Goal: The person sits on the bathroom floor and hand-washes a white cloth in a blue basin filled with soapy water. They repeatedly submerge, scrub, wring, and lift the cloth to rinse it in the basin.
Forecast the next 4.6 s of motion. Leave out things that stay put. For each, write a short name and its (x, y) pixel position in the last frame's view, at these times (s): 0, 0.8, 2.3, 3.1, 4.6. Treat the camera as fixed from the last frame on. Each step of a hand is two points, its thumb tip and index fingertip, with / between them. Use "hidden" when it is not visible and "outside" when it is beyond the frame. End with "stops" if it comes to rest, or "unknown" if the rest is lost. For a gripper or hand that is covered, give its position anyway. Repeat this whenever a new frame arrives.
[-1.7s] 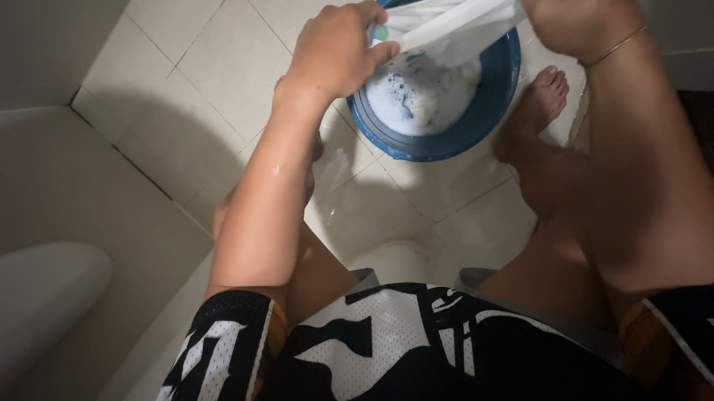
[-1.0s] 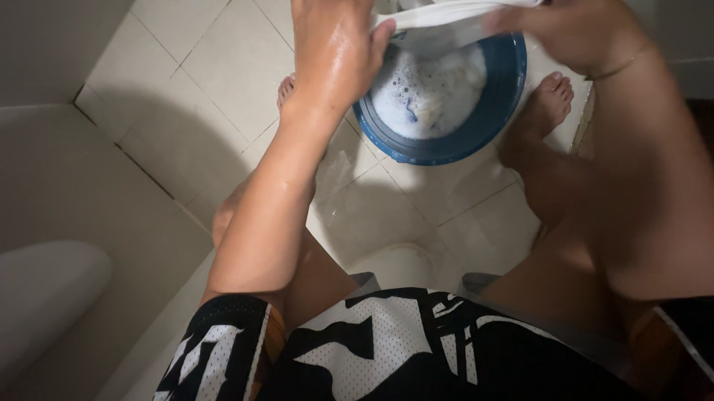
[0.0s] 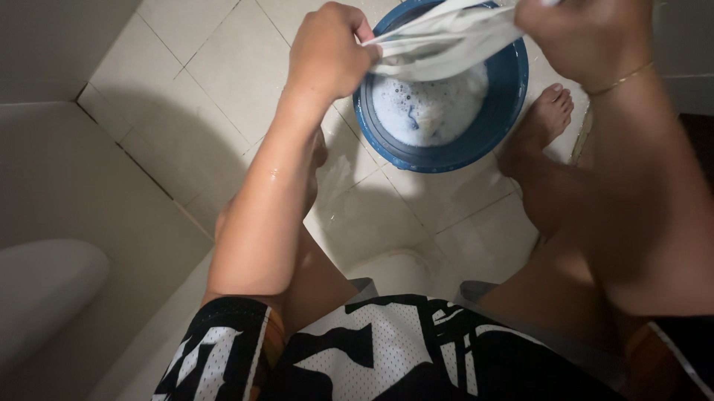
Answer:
white patterned cloth: (444, 42) (432, 52) (452, 52) (462, 56) (405, 105)
left hand: (376, 52)/(364, 48) (354, 14)/(346, 24) (355, 6)/(370, 10) (350, 2)/(361, 38) (443, 124)/(445, 109)
right hand: (534, 8)/(540, 5) (490, 47)/(498, 43) (536, 3)/outside (554, 3)/(541, 3) (488, 30)/outside

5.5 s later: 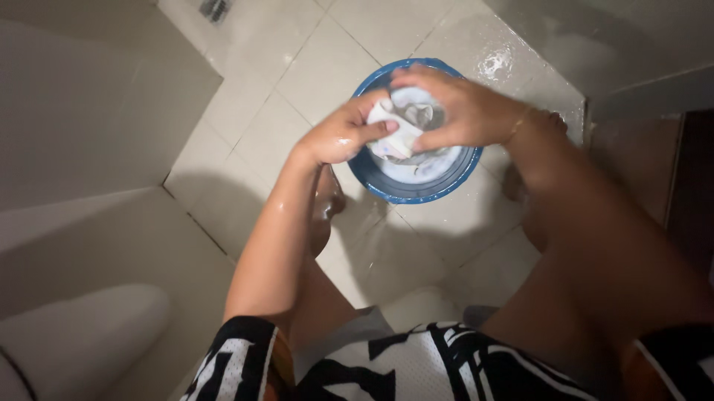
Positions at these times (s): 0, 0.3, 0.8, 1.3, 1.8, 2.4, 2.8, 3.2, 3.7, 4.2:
white patterned cloth: (399, 129) (360, 127) (355, 108) (366, 114) (371, 98) (352, 83) (358, 84) (366, 94) (340, 87) (360, 103)
left hand: (394, 127)/(406, 112) (338, 100)/(330, 103) (295, 56)/(299, 70) (345, 59)/(370, 80) (354, 68)/(379, 76) (284, 60)/(303, 76) (317, 45)/(351, 55) (354, 58)/(379, 63) (276, 57)/(319, 69) (335, 51)/(372, 68)
right hand: (421, 146)/(401, 87) (401, 156)/(393, 137) (406, 143)/(403, 128) (332, 130)/(339, 110) (360, 86)/(373, 84) (383, 61)/(384, 48) (341, 76)/(348, 65) (327, 98)/(340, 94) (342, 74)/(348, 46) (332, 104)/(329, 105)

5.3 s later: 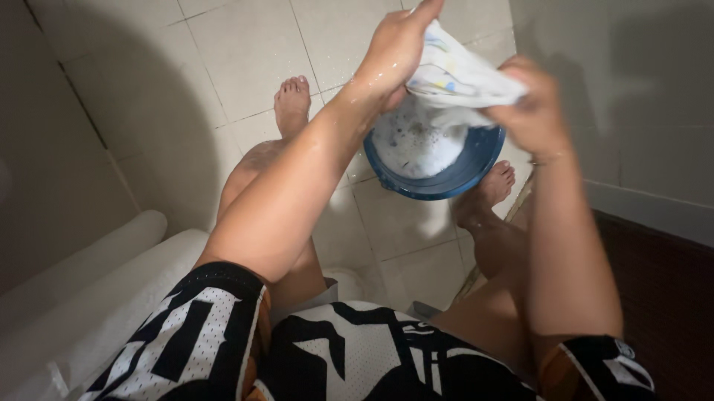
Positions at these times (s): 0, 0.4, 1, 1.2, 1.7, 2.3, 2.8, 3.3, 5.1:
white patterned cloth: (457, 78) (438, 104) (472, 70) (452, 75) (471, 115) (465, 76) (492, 61) (487, 62) (421, 111)
left hand: outside/(443, 31) (470, 49)/(480, 81) (464, 16)/(457, 67) outside/(448, 16) (489, 71)/(495, 96) (465, 14)/(474, 63) (440, 2)/(451, 32) (486, 37)/(486, 70) (433, 47)/(424, 78)
right hand: (481, 104)/(484, 85) (443, 94)/(454, 90) (499, 55)/(502, 54) (454, 97)/(463, 83) (476, 76)/(483, 92) (493, 82)/(508, 42) (523, 75)/(520, 73) (433, 112)/(443, 121) (548, 42)/(562, 35)

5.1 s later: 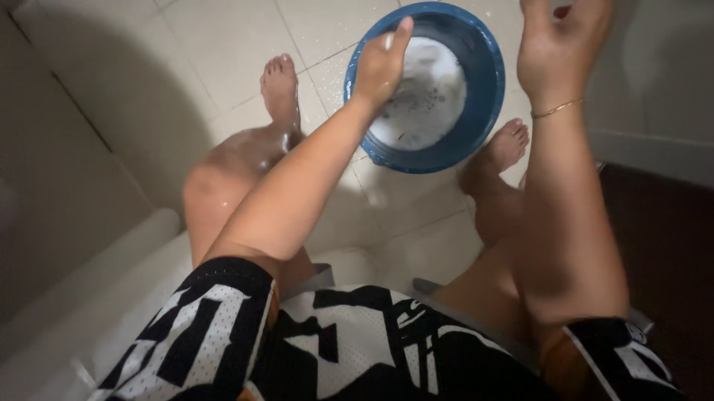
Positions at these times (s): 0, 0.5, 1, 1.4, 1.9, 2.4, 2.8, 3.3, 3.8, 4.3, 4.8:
white patterned cloth: (404, 95) (365, 101) (441, 100) (412, 74) (396, 71) (403, 102) (423, 83) (405, 62) (439, 119) (415, 72) (443, 61)
left hand: (406, 26)/(402, 60) (392, 121)/(392, 119) (458, 95)/(456, 89) (406, 28)/(403, 42) outside/(361, 2) (431, 41)/(449, 64) (423, 31)/(441, 64) outside/(371, 37) (447, 51)/(457, 84) (405, 16)/(424, 55) outside/(389, 13)

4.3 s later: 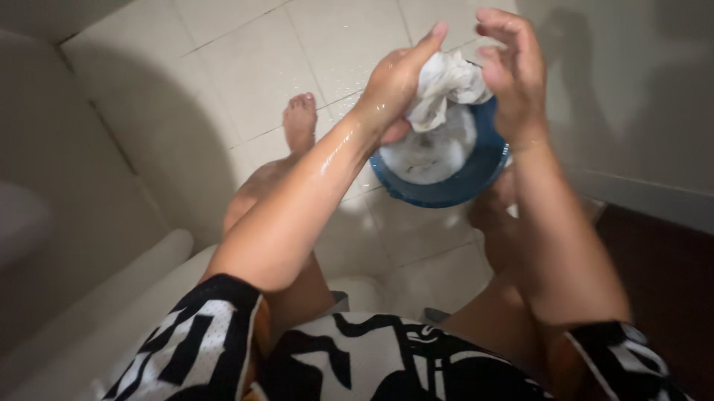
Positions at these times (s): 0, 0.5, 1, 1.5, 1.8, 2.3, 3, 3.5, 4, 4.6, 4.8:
white patterned cloth: (448, 85) (476, 74) (453, 109) (426, 92) (442, 85) (443, 84) (433, 106) (425, 98) (436, 98) (462, 108) (455, 102)
left hand: (441, 36)/(456, 70) (410, 13)/(423, 34) (450, 51)/(467, 76) (428, 28)/(440, 47) (406, 27)/(416, 47) (391, 23)/(402, 42) (437, 48)/(457, 76) (421, 23)/(412, 63) (397, 21)/(399, 28) (427, 21)/(441, 55) (445, 37)/(455, 74)
right hand: (469, 65)/(476, 51) (529, 83)/(527, 74) (459, 79)/(467, 81) (428, 111)/(433, 90) (469, 90)/(472, 83) (474, 94)/(476, 80) (432, 86)/(437, 89) (434, 118)/(443, 96) (475, 126)/(468, 110) (485, 101)/(480, 73) (451, 75)/(460, 84)

